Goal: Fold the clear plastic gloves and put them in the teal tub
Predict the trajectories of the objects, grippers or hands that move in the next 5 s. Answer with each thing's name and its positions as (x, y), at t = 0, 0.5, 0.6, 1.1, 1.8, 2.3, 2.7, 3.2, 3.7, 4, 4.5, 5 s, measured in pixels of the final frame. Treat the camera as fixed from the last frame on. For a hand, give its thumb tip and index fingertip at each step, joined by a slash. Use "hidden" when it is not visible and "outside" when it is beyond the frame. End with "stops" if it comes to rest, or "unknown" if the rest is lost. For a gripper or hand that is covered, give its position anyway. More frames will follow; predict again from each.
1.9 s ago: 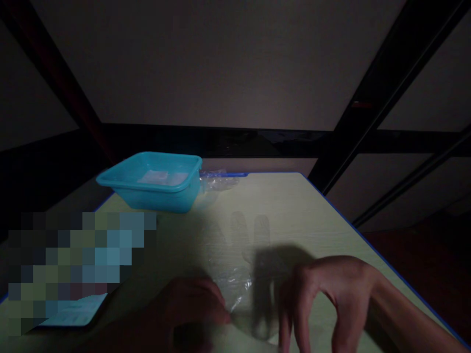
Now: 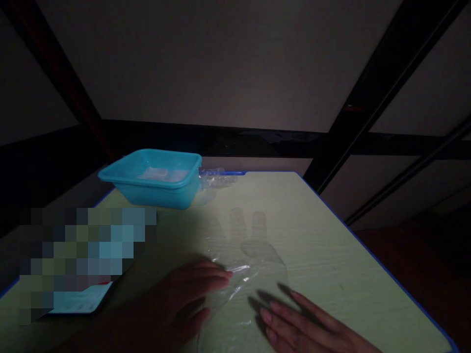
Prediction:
clear plastic glove: (244, 281) (249, 287) (247, 286) (249, 287) (249, 287) (248, 288) (246, 291) (248, 288) (253, 290) (251, 289) (247, 278) (246, 273)
left hand: (202, 308)/(230, 285) outside/(238, 296) outside/(238, 296) outside/(239, 302) outside/(240, 305) outside/(239, 302) outside/(235, 299) (214, 324)/(240, 304) (214, 330)/(242, 302) (213, 329)/(243, 302) (213, 325)/(241, 300) (209, 292)/(225, 285)

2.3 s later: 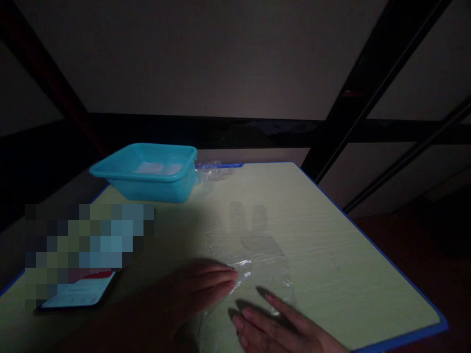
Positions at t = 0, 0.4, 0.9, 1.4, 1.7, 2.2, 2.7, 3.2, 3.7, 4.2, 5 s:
clear plastic glove: (247, 275) (246, 278) (248, 275) (252, 277) (251, 276) (246, 266) (245, 261) (243, 250) (244, 244) (246, 240) (246, 240)
left hand: outside/(239, 288) outside/(235, 286) (216, 310)/(241, 290) (216, 315)/(243, 289) (215, 314)/(243, 288) (215, 311)/(241, 287) (210, 280)/(225, 274) (213, 254)/(216, 253) (218, 241)/(215, 249) (220, 247)/(211, 234) (221, 258)/(210, 234)

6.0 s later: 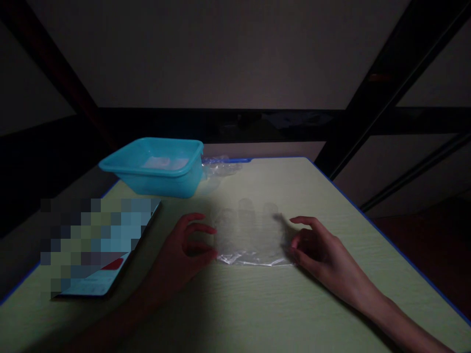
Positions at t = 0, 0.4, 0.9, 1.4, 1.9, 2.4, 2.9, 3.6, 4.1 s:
left hand: (218, 250)/(204, 220) (220, 254)/(211, 220) (228, 274)/(245, 244) (233, 285)/(252, 250) (236, 288)/(251, 249) (236, 289)/(250, 249) (236, 286)/(249, 250) (235, 291)/(245, 246) (237, 303)/(251, 251)
right hand: (290, 249)/(288, 225) (291, 247)/(287, 226) (276, 272)/(261, 241) (284, 222)/(281, 212) (272, 210)/(262, 208) (257, 214)/(245, 202) (257, 213)/(243, 206) (258, 215)/(243, 206) (244, 249)/(227, 224)

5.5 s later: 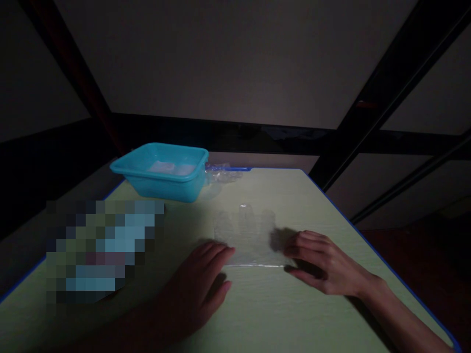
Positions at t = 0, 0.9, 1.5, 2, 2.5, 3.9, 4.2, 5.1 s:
clear plastic glove: (249, 239) (250, 239) (252, 238) (252, 241) (272, 290) (253, 264) (243, 282) (246, 258)
left hand: (222, 278)/(237, 253) (221, 273)/(234, 257) (218, 257)/(224, 261) (220, 255)/(226, 263) (203, 247)/(198, 254) (205, 220)/(200, 216) (190, 207)/(184, 205) (193, 213)/(184, 208)
right hand: (289, 271)/(283, 260) (291, 264)/(285, 268) (294, 260)/(283, 260) (299, 256)/(294, 257) (342, 246)/(339, 246) (288, 253)/(281, 248) (303, 306)/(281, 294) (273, 276)/(252, 223)

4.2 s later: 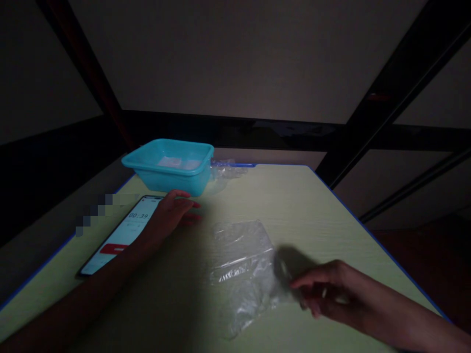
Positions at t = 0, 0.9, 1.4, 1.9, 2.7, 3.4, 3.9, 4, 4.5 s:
clear plastic glove: (247, 272) (250, 250) (244, 250) (244, 253) (246, 253) (247, 252) (247, 247) stops
left hand: (195, 200)/(190, 199) (199, 205)/(190, 201) (203, 212)/(197, 205) (209, 229)/(212, 224) (224, 269)/(238, 272) (227, 277)/(235, 284) (231, 271)/(235, 282) (231, 270)/(235, 281) (231, 275)/(237, 283)
right hand: (305, 296)/(284, 285) (275, 269)/(255, 217) (266, 278)/(258, 221) (274, 274)/(255, 232) (283, 315)/(287, 300) (287, 303)/(295, 311) (285, 303)/(291, 297) (279, 313)/(286, 293) (274, 273)/(264, 268)

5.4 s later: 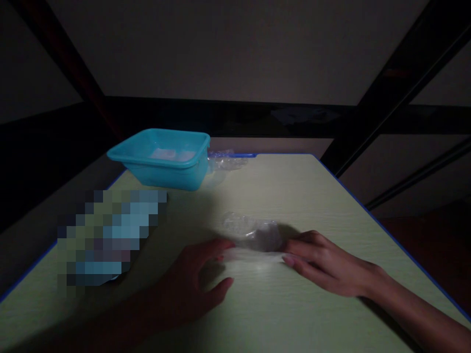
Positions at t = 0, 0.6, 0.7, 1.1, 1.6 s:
left hand: (219, 275)/(230, 248) (216, 253)/(216, 221) (216, 252)/(217, 220) (207, 248)/(215, 214) (205, 247)/(212, 213)
right hand: (283, 259)/(293, 275) (272, 229)/(283, 243) (272, 227)/(283, 242) (273, 230)/(280, 239) (273, 230)/(280, 239)

